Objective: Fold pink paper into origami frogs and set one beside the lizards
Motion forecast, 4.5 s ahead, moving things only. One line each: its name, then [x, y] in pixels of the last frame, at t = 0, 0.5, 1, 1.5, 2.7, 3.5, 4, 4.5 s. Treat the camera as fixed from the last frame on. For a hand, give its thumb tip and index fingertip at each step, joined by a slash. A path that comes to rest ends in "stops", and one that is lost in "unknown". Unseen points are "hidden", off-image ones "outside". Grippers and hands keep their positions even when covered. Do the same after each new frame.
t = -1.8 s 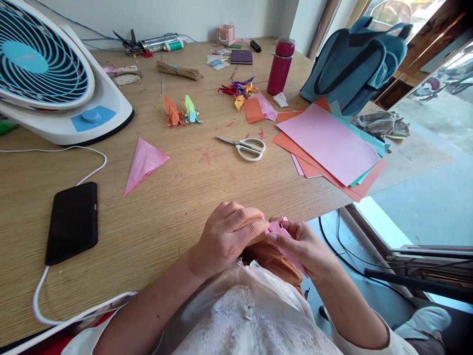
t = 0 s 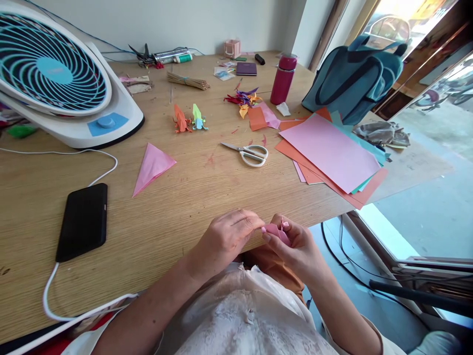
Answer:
pink origami frog: [276, 233] [277, 235] [277, 229] [275, 231] [278, 242] [273, 241] stops
left hand: [255, 228]/[268, 228] [251, 231]/[266, 228] [262, 223]/[268, 227] [261, 220]/[265, 226] [256, 233]/[267, 234] [256, 225]/[256, 232] [256, 224]/[254, 228] [260, 223]/[263, 216]
right hand: [263, 231]/[281, 243] [265, 236]/[282, 245] [263, 228]/[274, 241] [262, 225]/[282, 242] [266, 223]/[273, 234] [260, 228]/[267, 236] [260, 226]/[267, 235] [263, 228]/[272, 239]

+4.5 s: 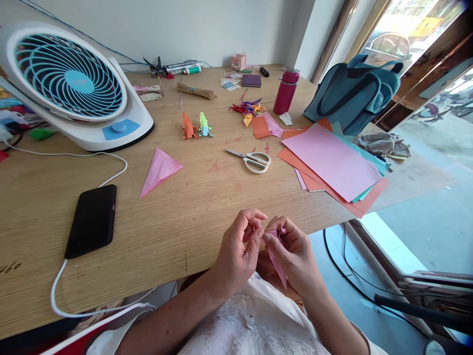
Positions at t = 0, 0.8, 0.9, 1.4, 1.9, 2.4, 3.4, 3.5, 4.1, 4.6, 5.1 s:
pink origami frog: [273, 244] [269, 239] [267, 238] [272, 231] [265, 222] [260, 219] [256, 221] [255, 221] [258, 220] stops
left hand: [262, 228]/[264, 220] [263, 218]/[258, 217] [262, 218]/[256, 217] [259, 215]/[262, 216] [258, 212]/[257, 214] [261, 220]/[260, 223] [252, 212]/[247, 223] [251, 211]/[245, 224] [248, 209]/[250, 221] [243, 210]/[251, 216] [253, 211]/[248, 212]
right hand: [265, 232]/[273, 243] [259, 231]/[264, 235] [259, 233]/[262, 234] [263, 230]/[270, 214] [266, 227]/[264, 221] [263, 224]/[261, 228] stops

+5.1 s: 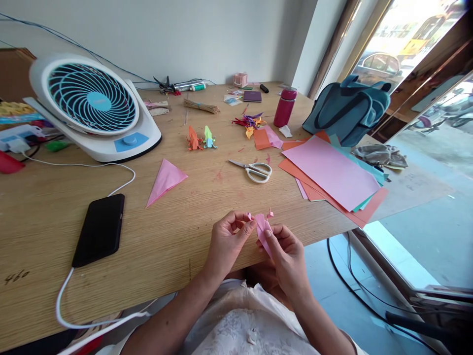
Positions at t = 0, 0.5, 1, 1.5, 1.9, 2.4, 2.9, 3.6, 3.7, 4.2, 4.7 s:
pink origami frog: [262, 228] [262, 227] [261, 229] [268, 232] [271, 232] [268, 231] stops
left hand: [257, 220]/[252, 221] [246, 216]/[250, 223] [255, 221]/[251, 223] [254, 221]/[256, 224] [245, 215]/[247, 222] [260, 227]/[257, 234] [258, 227]/[258, 234] [261, 220]/[254, 237] [262, 223]/[255, 231] [258, 220]/[248, 235] [255, 218]/[251, 228]

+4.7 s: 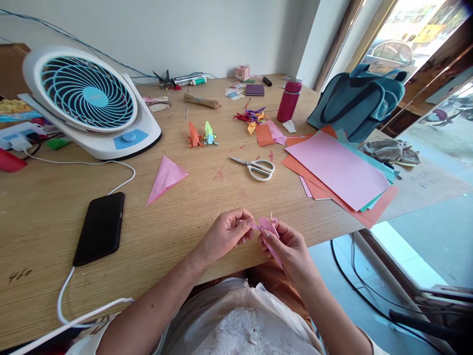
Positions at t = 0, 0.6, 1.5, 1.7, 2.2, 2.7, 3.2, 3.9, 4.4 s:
left hand: [257, 219]/[252, 229] [256, 226]/[252, 232] [254, 230]/[256, 230] [257, 232]/[257, 235] [259, 230]/[251, 230] [257, 224]/[250, 229] [255, 226]/[253, 218] [250, 227]/[264, 226] [247, 226]/[257, 229]

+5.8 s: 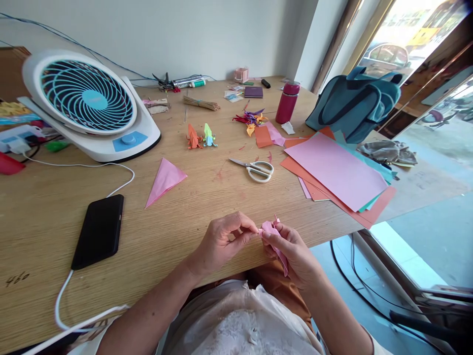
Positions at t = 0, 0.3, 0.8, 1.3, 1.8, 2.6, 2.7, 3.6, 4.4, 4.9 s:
pink origami frog: [272, 236] [270, 235] [267, 235] [267, 234] [267, 232] [264, 230] [263, 230] [256, 226] [253, 222] [254, 223]
left hand: [254, 234]/[257, 237] [254, 227]/[253, 231] [254, 226]/[254, 227] [253, 224]/[252, 226] [252, 217]/[254, 213] [260, 228]/[256, 230] [258, 225]/[251, 229] [252, 216]/[252, 225] [256, 220]/[251, 225] [257, 224]/[253, 226]
right hand: [261, 232]/[267, 241] [258, 233]/[262, 240] [256, 235]/[261, 240] [254, 232]/[258, 236] [258, 231]/[264, 235] [254, 232]/[260, 219] [250, 235]/[258, 220] [256, 226]/[254, 229] [260, 222]/[255, 227] [260, 221]/[258, 226]

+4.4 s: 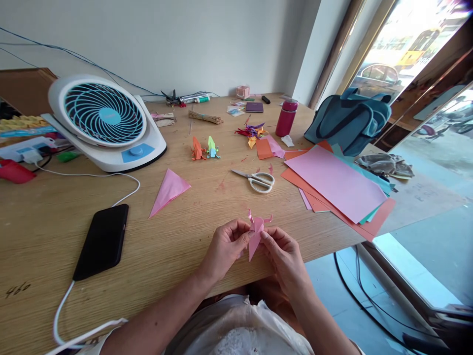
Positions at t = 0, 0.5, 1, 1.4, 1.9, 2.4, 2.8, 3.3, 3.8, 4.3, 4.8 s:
pink origami frog: [256, 234] [256, 234] [254, 234] [255, 232] [255, 230] [252, 227] [250, 228] [245, 225] [245, 220] [242, 223] [238, 220]
left hand: [259, 231]/[253, 236] [260, 236]/[256, 237] [257, 233]/[253, 235] [256, 232]/[255, 234] [258, 235]/[254, 234] [256, 234]/[251, 235] [258, 235]/[252, 238] [253, 233]/[247, 238] [253, 230]/[252, 238] [251, 225]/[245, 235] [247, 222]/[241, 232]
right hand: [262, 233]/[257, 238] [262, 233]/[260, 237] [259, 235]/[259, 237] [258, 239]/[259, 238] [259, 232]/[259, 235] [256, 230]/[255, 235] [255, 230]/[255, 235] [257, 238]/[250, 254] [257, 234]/[262, 246] [257, 236]/[256, 250] [254, 242]/[256, 259]

